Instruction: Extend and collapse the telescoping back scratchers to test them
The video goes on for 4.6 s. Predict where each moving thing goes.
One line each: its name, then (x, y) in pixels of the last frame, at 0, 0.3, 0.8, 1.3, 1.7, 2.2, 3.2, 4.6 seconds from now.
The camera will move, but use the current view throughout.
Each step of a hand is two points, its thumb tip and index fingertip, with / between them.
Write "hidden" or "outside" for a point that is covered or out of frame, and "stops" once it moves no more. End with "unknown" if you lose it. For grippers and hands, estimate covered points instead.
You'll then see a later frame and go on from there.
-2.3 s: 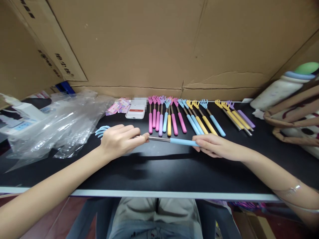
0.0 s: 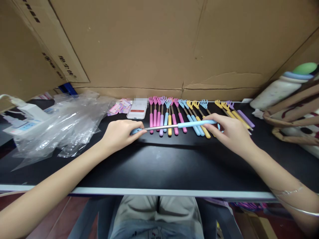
blue telescoping back scratcher: (170, 126) (170, 128) (167, 133) (166, 139) (166, 140) (165, 132) (165, 136) (161, 131)
left hand: (145, 130)/(141, 130) (145, 131)/(141, 131) (145, 133)/(139, 132) (148, 139)/(141, 138) (152, 140)/(144, 139) (148, 132)/(142, 130) (150, 136)/(143, 136) (146, 131)/(140, 130)
right hand: (204, 124)/(203, 123) (202, 126)/(201, 129) (199, 131)/(199, 138) (194, 137)/(196, 149) (193, 136)/(195, 149) (197, 135)/(195, 131) (199, 132)/(190, 134) (198, 135)/(196, 140)

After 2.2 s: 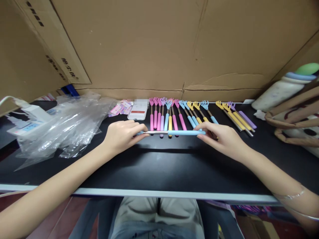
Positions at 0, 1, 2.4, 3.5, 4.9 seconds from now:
blue telescoping back scratcher: (165, 133) (165, 137) (161, 132) (163, 141) (171, 144)
left hand: (148, 133)/(143, 131) (150, 137)/(143, 137) (147, 132)/(140, 131) (149, 139)/(143, 138) (158, 144)/(158, 140)
right hand: (198, 136)/(196, 132) (199, 134)/(190, 135) (198, 137)/(197, 141) (196, 144)/(202, 156) (188, 146)/(176, 139)

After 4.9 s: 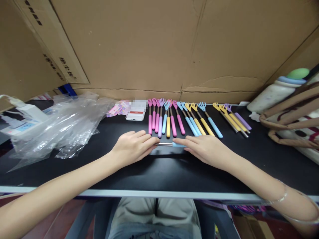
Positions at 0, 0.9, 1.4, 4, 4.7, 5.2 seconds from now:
blue telescoping back scratcher: (168, 145) (168, 147) (168, 149) (169, 115) (170, 121) (168, 134)
left hand: (156, 144)/(156, 140) (155, 147)/(157, 144) (158, 150)/(158, 146) (95, 112)/(96, 110) (129, 118)/(131, 118) (148, 131)/(150, 130)

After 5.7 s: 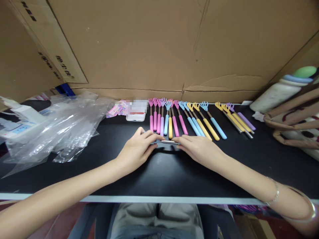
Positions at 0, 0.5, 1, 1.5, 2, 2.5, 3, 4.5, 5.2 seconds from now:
blue telescoping back scratcher: (169, 142) (174, 127) (186, 122) (183, 113) (176, 136) (174, 135) (172, 132) (176, 128) (181, 124)
left hand: (157, 144)/(163, 140) (137, 128)/(136, 126) (94, 117)/(94, 115) (95, 113)/(99, 111) (164, 134)/(154, 133) (164, 133)/(156, 130) (166, 133)/(160, 129) (110, 125)/(102, 127) (88, 123)/(87, 122)
right hand: (178, 145)/(175, 142) (209, 131)/(208, 129) (279, 125)/(275, 122) (264, 119)/(262, 115) (188, 135)/(188, 136) (181, 137)/(184, 137) (176, 134)/(181, 133) (236, 130)/(243, 129) (264, 128)/(271, 123)

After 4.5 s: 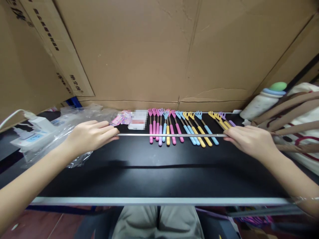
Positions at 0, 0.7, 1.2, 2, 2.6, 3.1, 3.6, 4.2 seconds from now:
blue telescoping back scratcher: (172, 135) (177, 131) (170, 135) (168, 144) (170, 130) (174, 132) (171, 131) (168, 144)
left hand: (115, 133)/(107, 135) (95, 132)/(94, 131) (124, 133)/(118, 133) (154, 142)/(148, 143) (92, 125)/(82, 129) (89, 128)/(90, 125) (105, 129)/(101, 128) (156, 143)/(150, 144)
right hand: (224, 136)/(230, 136) (249, 134)/(256, 130) (214, 138)/(216, 137) (177, 146)/(180, 145) (240, 134)/(248, 135) (254, 138)/(254, 132) (230, 132)/(233, 130) (178, 145)/(183, 145)

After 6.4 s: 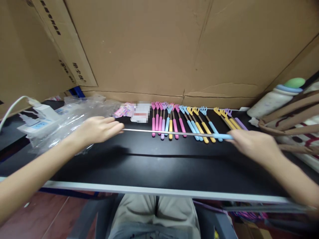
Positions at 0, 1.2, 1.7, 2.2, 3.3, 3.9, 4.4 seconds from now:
blue telescoping back scratcher: (175, 133) (173, 135) (178, 131) (177, 131) (174, 146) (175, 130) (176, 129)
right hand: (231, 139)/(238, 142) (225, 143)/(233, 145) (255, 140)/(258, 140) (244, 140)/(244, 140) (182, 146)/(183, 146) (245, 137)/(246, 137) (257, 139)/(259, 137)

